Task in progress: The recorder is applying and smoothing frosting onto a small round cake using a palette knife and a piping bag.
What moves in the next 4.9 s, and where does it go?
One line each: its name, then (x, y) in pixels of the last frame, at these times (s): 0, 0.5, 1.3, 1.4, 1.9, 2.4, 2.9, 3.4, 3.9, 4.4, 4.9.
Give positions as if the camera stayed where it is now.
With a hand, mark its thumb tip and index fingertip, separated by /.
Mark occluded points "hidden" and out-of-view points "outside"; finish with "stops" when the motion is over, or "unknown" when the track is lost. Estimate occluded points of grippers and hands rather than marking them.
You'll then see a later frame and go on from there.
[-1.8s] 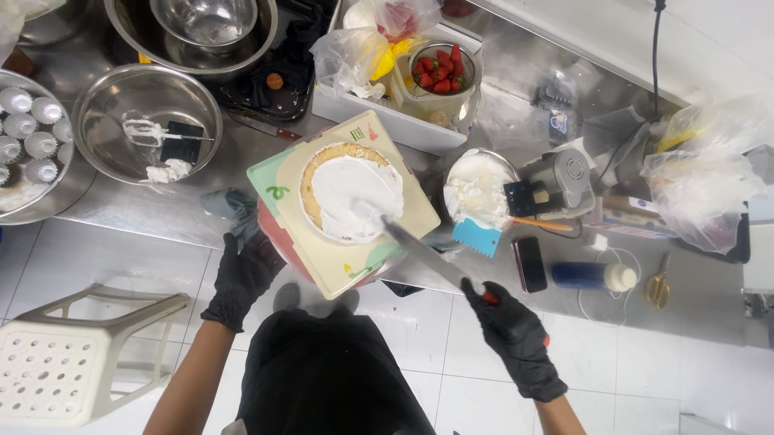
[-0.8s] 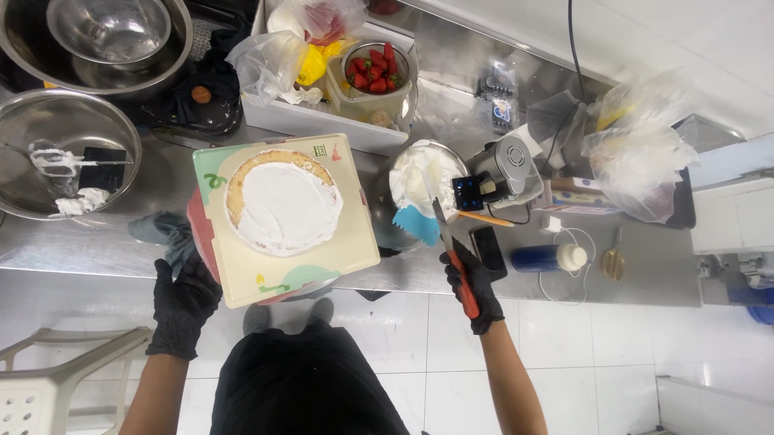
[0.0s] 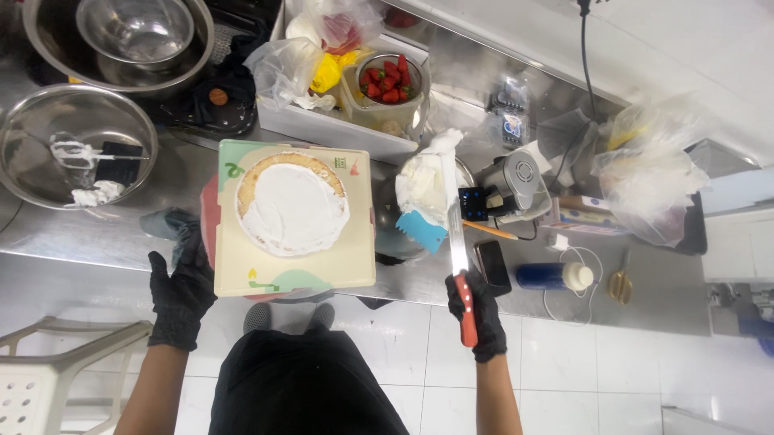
palette knife with red handle: (458, 248) (360, 222) (365, 251) (385, 247) (370, 260) (362, 250) (338, 249) (352, 235) (371, 230) (382, 240) (387, 259)
small round frosted cake: (293, 203) (310, 198) (313, 202) (312, 207) (311, 208) (315, 207) (313, 205) stops
cake turntable with pink top: (209, 224) (232, 189) (228, 183) (228, 266) (242, 276) (323, 288) (311, 288) (253, 272) (228, 229) (232, 181) (218, 227)
left hand: (150, 250)/(195, 228) (220, 258)/(261, 250) (162, 257)/(218, 243) (170, 264)/(227, 249) (177, 261)/(226, 247) (197, 263)/(239, 258) (210, 262)/(259, 258) (208, 261)/(252, 258) (204, 265)/(248, 259) (181, 262)/(229, 253) (161, 254)/(214, 232)
right hand: (469, 273)/(454, 264) (392, 266)/(381, 239) (402, 295)/(403, 280) (419, 293)/(411, 271) (412, 300)/(397, 272) (395, 295)/(390, 272) (371, 293)/(367, 272) (378, 280)/(374, 262) (392, 273)/(386, 250) (412, 283)/(394, 256) (423, 305)/(414, 278)

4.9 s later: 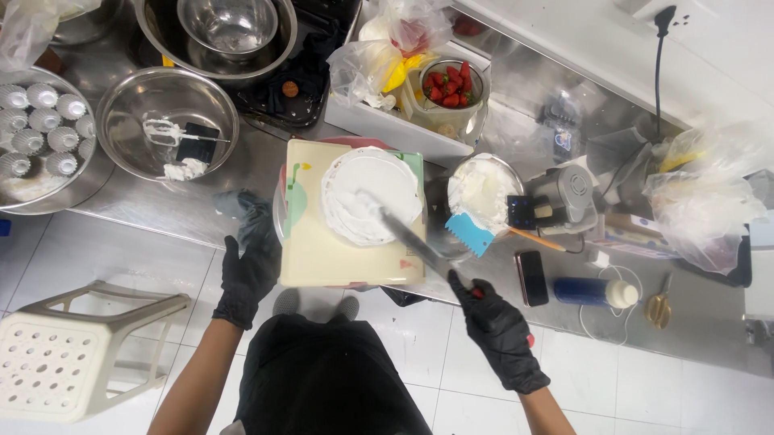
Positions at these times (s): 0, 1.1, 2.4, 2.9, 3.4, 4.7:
palette knife with red handle: (435, 261) (517, 256) (404, 251) (408, 245) stops
small round frosted cake: (371, 196) (355, 200) (355, 200) (364, 193) (368, 193) (370, 201)
cake turntable with pink top: (279, 211) (415, 204) (321, 274) (286, 216) (294, 176) (296, 169)
left hand: (228, 232)/(275, 216) (238, 239)/(282, 229) (261, 240)/(301, 239) (266, 244)/(306, 244) (259, 240)/(299, 242) (251, 238)/(292, 240)
right hand: (468, 310)/(461, 282) (530, 249)/(514, 245) (441, 292)/(439, 279) (440, 280)/(443, 262) (460, 273)/(436, 249) (438, 282)/(432, 258)

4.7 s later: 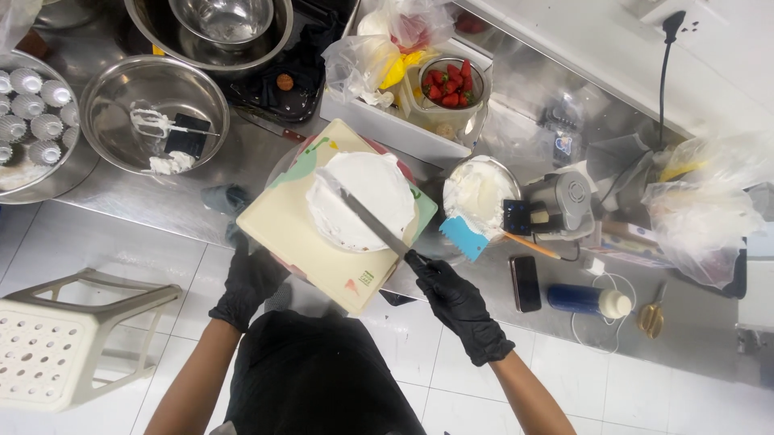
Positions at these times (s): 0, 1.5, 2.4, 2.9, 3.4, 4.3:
palette knife with red handle: (394, 244) (533, 259) (412, 238) (422, 241) (416, 253) (396, 241)
square patterned cake board: (337, 216) (325, 205) (341, 208) (347, 207) (339, 202) (348, 206)
cake turntable with pink top: (285, 166) (404, 247) (379, 276) (357, 282) (322, 277) (341, 283)
left hand: (237, 235)/(279, 238) (224, 247)/(264, 237) (248, 239)/(291, 235) (255, 241)/(296, 243) (218, 229)/(265, 222) (306, 269)/(311, 255)
right hand: (425, 286)/(420, 262) (545, 258)/(531, 262) (431, 283)/(428, 261) (438, 284)/(443, 278) (448, 297)/(430, 263) (415, 289)/(414, 265)

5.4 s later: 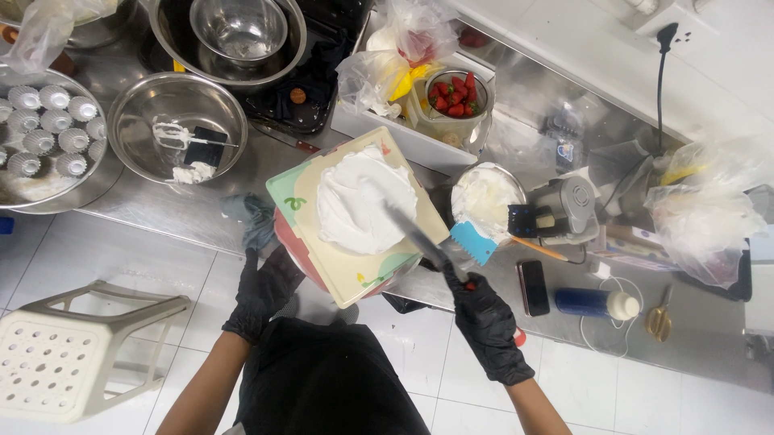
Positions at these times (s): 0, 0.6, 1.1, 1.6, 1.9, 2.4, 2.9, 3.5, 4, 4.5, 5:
palette knife with red handle: (435, 256) (426, 256) (415, 263) (409, 265) (448, 249) (456, 260) (434, 272) (445, 267) (422, 271) (415, 270) (410, 265)
cake turntable with pink top: (293, 245) (292, 205) (310, 168) (292, 196) (307, 168) (288, 200) (393, 281) (340, 285) (299, 248) (296, 197) (294, 235)
left hand: (251, 248)/(288, 248) (240, 241)/(289, 230) (252, 244)/(297, 242) (258, 242)/(300, 240) (267, 251)/(295, 260) (251, 249)/(289, 239) (245, 242)/(287, 238) (243, 244)/(287, 237) (242, 238)/(284, 229) (255, 237)/(298, 235) (260, 242)/(302, 238)
right hand: (465, 299)/(446, 264) (459, 297)/(439, 266) (442, 301)/(438, 281) (435, 307)/(429, 289) (461, 291)/(464, 274) (474, 303)/(467, 283) (459, 309)/(446, 281) (472, 310)/(456, 282) (452, 306)/(441, 287) (448, 308)/(437, 287) (435, 302)/(438, 283)

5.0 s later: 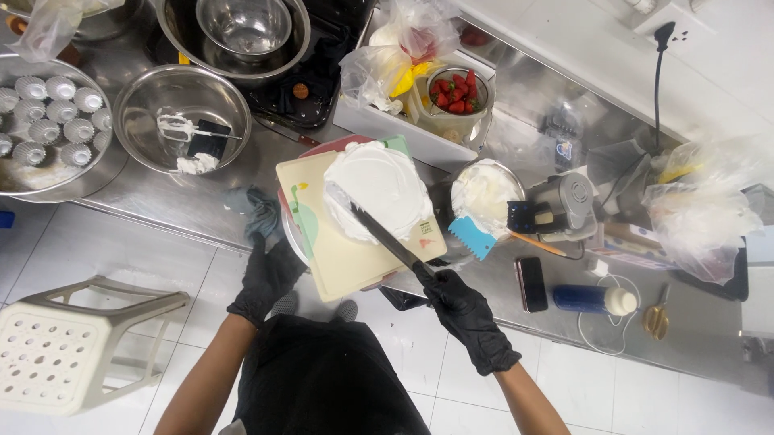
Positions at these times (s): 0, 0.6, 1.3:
palette knife with red handle: (406, 257) (438, 223) (396, 202)
small round frosted cake: (376, 192) (384, 197) (389, 210)
cake turntable with pink top: (290, 227) (303, 248) (326, 258)
left hand: (256, 233)/(299, 230) (264, 235)/(304, 233) (275, 235)/(313, 234)
right hand: (430, 294)/(433, 275) (468, 249)/(468, 232) (407, 211)/(380, 193)

